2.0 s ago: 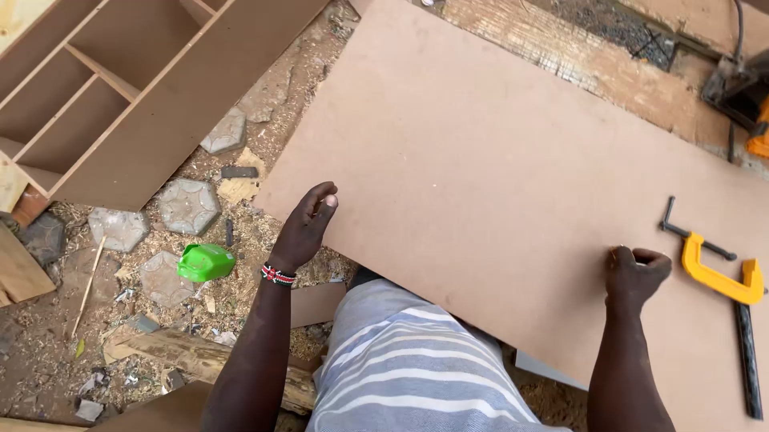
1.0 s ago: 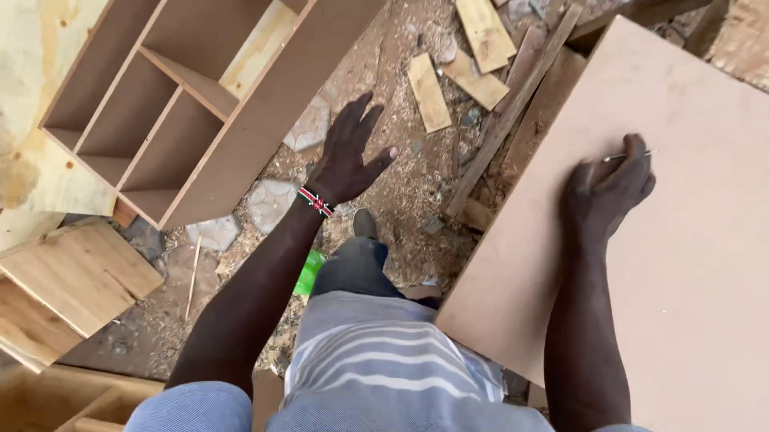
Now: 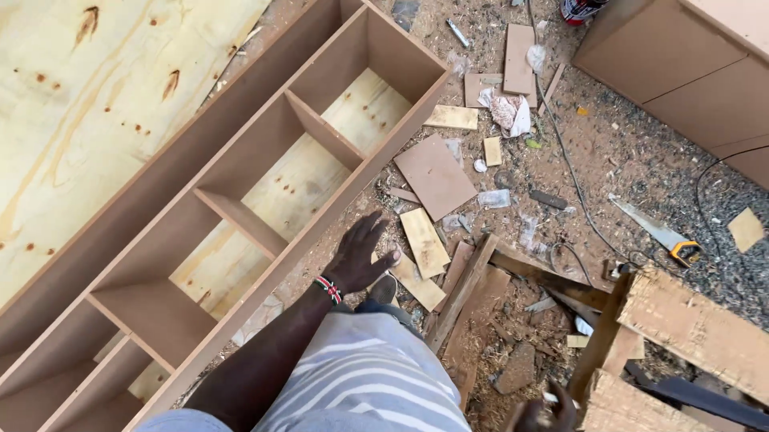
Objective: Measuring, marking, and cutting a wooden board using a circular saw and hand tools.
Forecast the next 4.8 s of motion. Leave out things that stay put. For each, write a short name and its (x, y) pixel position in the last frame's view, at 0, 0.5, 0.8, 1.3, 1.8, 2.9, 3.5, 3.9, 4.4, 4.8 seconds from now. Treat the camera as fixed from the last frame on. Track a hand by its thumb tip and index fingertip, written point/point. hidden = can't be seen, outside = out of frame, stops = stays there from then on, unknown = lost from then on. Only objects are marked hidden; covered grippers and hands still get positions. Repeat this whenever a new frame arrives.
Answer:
try square with red handle: hidden outside outside outside outside outside (491, 135) (406, 265) outside outside
small silver marking nail: (550, 397) outside outside outside hidden hidden hidden (399, 293) hidden hidden
left hand: (396, 253)/(386, 220) (393, 57)/(374, 41) outside outside outside outside/(452, 4) (513, 113)/(506, 150) (413, 254)/(408, 259) outside outside
right hand: (533, 372)/(544, 353) outside outside outside outside outside (504, 99)/(504, 117) (412, 259)/(409, 271) outside outside

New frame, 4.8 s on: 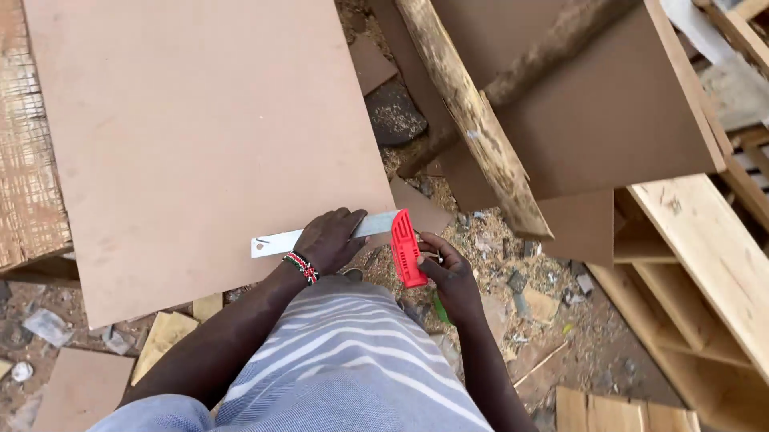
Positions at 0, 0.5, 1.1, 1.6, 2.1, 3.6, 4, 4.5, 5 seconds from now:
try square with red handle: (367, 227) (352, 152) (338, 106) (317, 13) outside outside stops
left hand: (362, 240)/(363, 215) (344, 182)/(334, 155) (326, 138)/(306, 107) (362, 76)/(313, 68) (373, 30)/outside (353, 9)/outside stops
right hand: (417, 261)/(420, 235) (387, 149)/(375, 149) (351, 104)/(351, 100) (350, 15)/(349, 19) (347, 15)/(349, 26) outside stops

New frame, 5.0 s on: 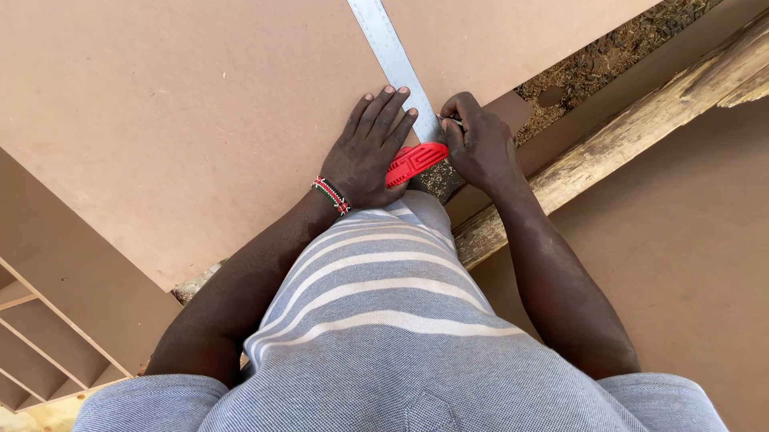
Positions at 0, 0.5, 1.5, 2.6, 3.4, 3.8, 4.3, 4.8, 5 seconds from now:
try square with red handle: (404, 84) (400, 81) (399, 89) outside stops
large brown MDF board: (270, 90) (270, 90) (270, 90) outside outside outside outside outside outside
small silver marking nail: (451, 120) (427, 73) (488, 153) hidden hidden hidden hidden hidden hidden
left hand: (407, 173)/(420, 110) (411, 183)/(416, 114) (403, 182)/(416, 118) (228, 249)/(206, 215) (101, 185)/(42, 182) outside/(47, 186) outside/(17, 136) outside outside
right hand: (449, 121)/(447, 115) (425, 73)/(426, 67) (485, 160)/(482, 156) (551, 49)/(542, 62) (500, 79)/(491, 103) (504, 84)/(494, 86) (404, 55)/(415, 80) (362, 98)/(375, 126) (406, 112)/(426, 112)

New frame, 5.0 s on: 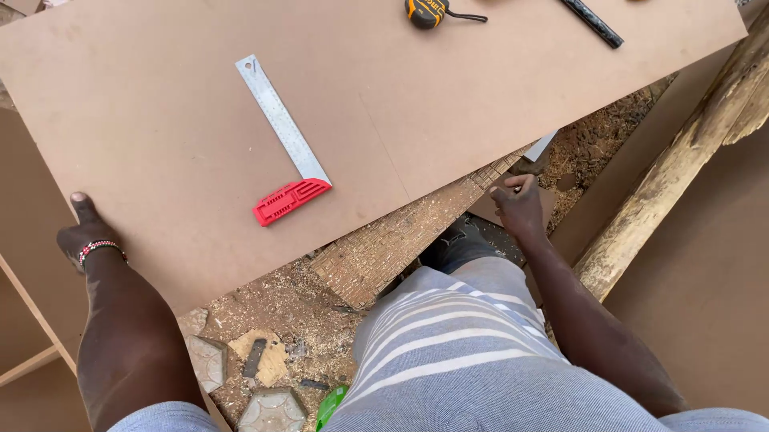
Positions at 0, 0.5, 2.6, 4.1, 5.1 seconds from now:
try square with red handle: (293, 144) (293, 144) (309, 153) (307, 183) (307, 183)
large brown MDF board: (361, 108) (397, 118) stops
orange circular saw: hidden hidden outside (438, 322) (429, 272)
left hand: (74, 188)/(90, 234) (326, 14)/(312, 8) outside (429, 341)/(442, 330) (423, 314)/(433, 299)
right hand: (494, 188)/(508, 186) (548, 16)/(546, 2) (342, 202)/(329, 134) (377, 370)/(375, 369) (489, 235)/(473, 248)

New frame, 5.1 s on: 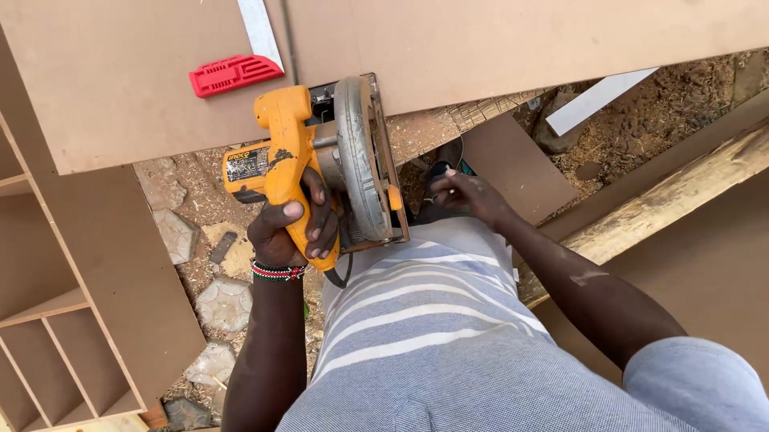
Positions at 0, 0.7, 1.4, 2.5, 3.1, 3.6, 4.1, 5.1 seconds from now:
large brown MDF board: (396, 54) (396, 54) (412, 21) (414, 9) (444, 19) (451, 48) (534, 82) (534, 82)
orange circular saw: (322, 168) (343, 161) (331, 170) (319, 175) (323, 160) (353, 194) (359, 216) (376, 218)
left hand: (299, 209)/(319, 199) (213, 178)/(246, 181) (179, 131)/(209, 138) (207, 160)/(224, 169) (219, 156)/(234, 174) (245, 191)/(258, 206) (251, 250)/(268, 257) (382, 253)/(355, 246)
right hand: (447, 172)/(429, 184) (369, 201)/(392, 197) (397, 218)/(397, 202) (357, 172)/(373, 209) (384, 164)/(376, 207) (412, 200)/(399, 224) (415, 217)/(409, 248) (468, 195)/(461, 197)

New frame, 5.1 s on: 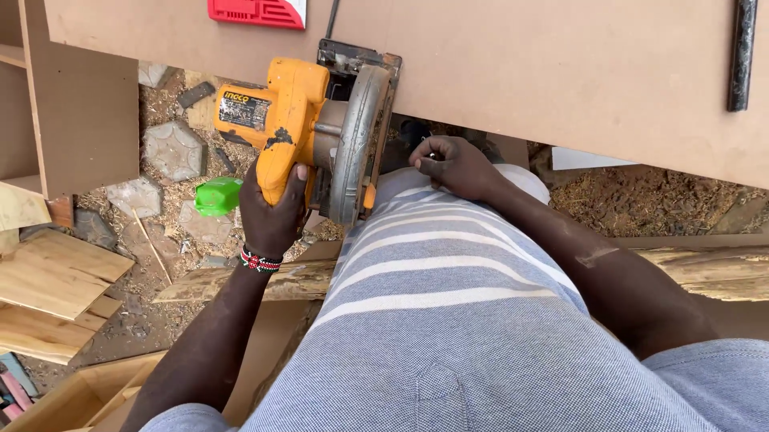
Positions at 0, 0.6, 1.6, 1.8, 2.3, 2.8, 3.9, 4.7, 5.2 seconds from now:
orange circular saw: (312, 130) (311, 126) (313, 128) (311, 129) (310, 127) (309, 125) (309, 131) (277, 116) outside
small silver marking nail: (430, 157) (402, 61) (417, 71) (415, 89) (396, 104) (402, 98) (404, 90) (508, 106) (497, 58)
left hand: (297, 163)/(280, 144) (301, 154)/(291, 146) (307, 158)/(298, 142) (307, 157)/(298, 150) (308, 157)/(297, 160) (306, 159)/(294, 150) (308, 157)/(296, 166) (266, 157)/(252, 135) outside
right hand: (414, 163)/(409, 161) (394, 124)/(398, 72) (416, 95)/(408, 93) (424, 94)/(410, 88) (402, 105)/(397, 104) (398, 101)/(397, 104) (401, 89)/(398, 94) (506, 110)/(499, 107) (500, 55)/(493, 52)

